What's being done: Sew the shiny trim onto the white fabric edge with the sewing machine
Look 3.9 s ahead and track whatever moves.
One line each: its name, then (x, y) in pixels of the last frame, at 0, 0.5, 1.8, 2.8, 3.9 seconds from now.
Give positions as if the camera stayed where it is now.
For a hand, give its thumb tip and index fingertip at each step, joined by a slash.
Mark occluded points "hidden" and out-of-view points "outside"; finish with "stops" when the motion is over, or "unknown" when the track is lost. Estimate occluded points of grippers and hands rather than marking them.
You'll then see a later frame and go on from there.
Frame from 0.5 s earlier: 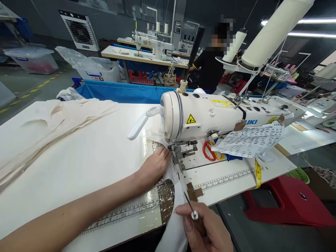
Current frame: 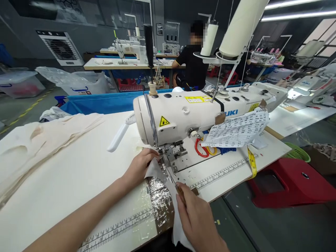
white fabric piece: (171, 196) (163, 175) (162, 173) (159, 170) (158, 173)
wooden-handled awl: (177, 188) (168, 169) (170, 166) (167, 165) (165, 166)
left hand: (157, 159)/(159, 161) (157, 160)/(159, 160) (159, 159)/(159, 159) (157, 158)/(152, 163) (157, 158)/(156, 160)
right hand: (179, 198)/(174, 184) (173, 180)/(169, 170) (171, 178)/(168, 168) (172, 181)/(169, 169) (172, 181)/(168, 168)

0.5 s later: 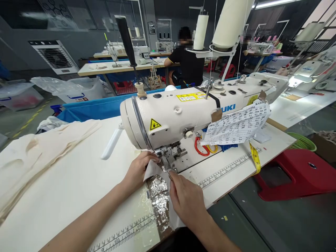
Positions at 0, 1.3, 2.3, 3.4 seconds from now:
white fabric piece: (163, 178) (162, 176) (159, 173) (158, 176)
left hand: (156, 162)/(158, 163) (158, 162)/(158, 161) (155, 160)/(151, 165) (156, 160)/(155, 162)

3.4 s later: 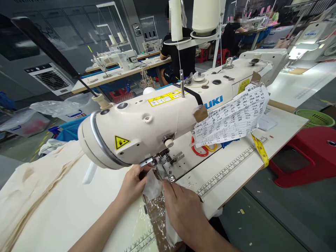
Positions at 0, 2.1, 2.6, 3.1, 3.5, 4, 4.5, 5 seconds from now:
white fabric piece: (154, 188) (182, 217) (179, 231) (172, 230) (167, 229) (160, 224) (156, 217) (134, 233)
wooden-handled awl: (161, 178) hidden hidden (186, 221) (180, 208) (168, 199) (163, 196) (121, 223)
left hand: (151, 170)/(151, 172) (150, 184)/(159, 170) (150, 180)/(158, 170) (149, 179)/(158, 172) (149, 179)/(157, 174) (147, 180)/(157, 175) (148, 178)/(157, 170) (153, 170)/(157, 175)

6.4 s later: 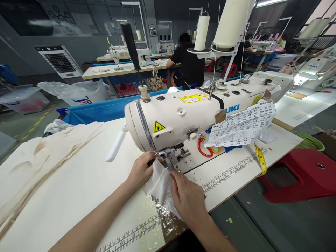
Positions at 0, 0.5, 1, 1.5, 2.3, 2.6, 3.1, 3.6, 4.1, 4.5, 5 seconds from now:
white fabric piece: (160, 185) (160, 185) (161, 184) (161, 182) (161, 186) (161, 186) (161, 185) (160, 183) (162, 187) (169, 207) (172, 207)
wooden-handled awl: (170, 170) (169, 170) (170, 169) (170, 167) (169, 167) (169, 168) (169, 168) (169, 167) (176, 190) (184, 215) (183, 208)
left hand: (160, 158)/(160, 162) (159, 159)/(160, 161) (157, 159)/(158, 163) (157, 160)/(154, 165) (156, 163)/(159, 160) (161, 161)/(161, 160) (157, 163)/(160, 160) (154, 162)/(157, 160) (156, 162)/(163, 163) (159, 171)/(166, 164) (158, 177)/(167, 165)
right hand: (175, 180)/(171, 172) (175, 179)/(171, 171) (175, 179)/(171, 170) (175, 181)/(171, 173) (175, 180)/(171, 170) (176, 182)/(171, 170) (177, 183)/(171, 170) (177, 182)/(172, 170) (177, 180)/(173, 169) (190, 221)/(184, 210) (192, 213)/(182, 200)

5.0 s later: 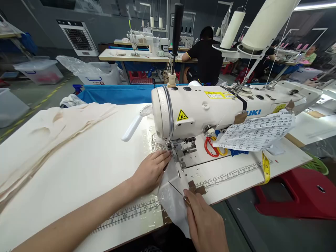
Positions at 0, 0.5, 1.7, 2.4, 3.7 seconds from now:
white fabric piece: (173, 195) (175, 194) (170, 177) (171, 173) (169, 162)
wooden-handled awl: (184, 197) (183, 187) (173, 173) (177, 181) (198, 188)
left hand: (163, 165)/(172, 156) (166, 167)/(172, 154) (167, 166)/(172, 155) (172, 173)/(175, 160) (172, 175)/(175, 160)
right hand: (192, 204)/(183, 190) (192, 193)/(183, 183) (181, 182)/(175, 173) (184, 186)/(176, 179) (195, 191)/(193, 180)

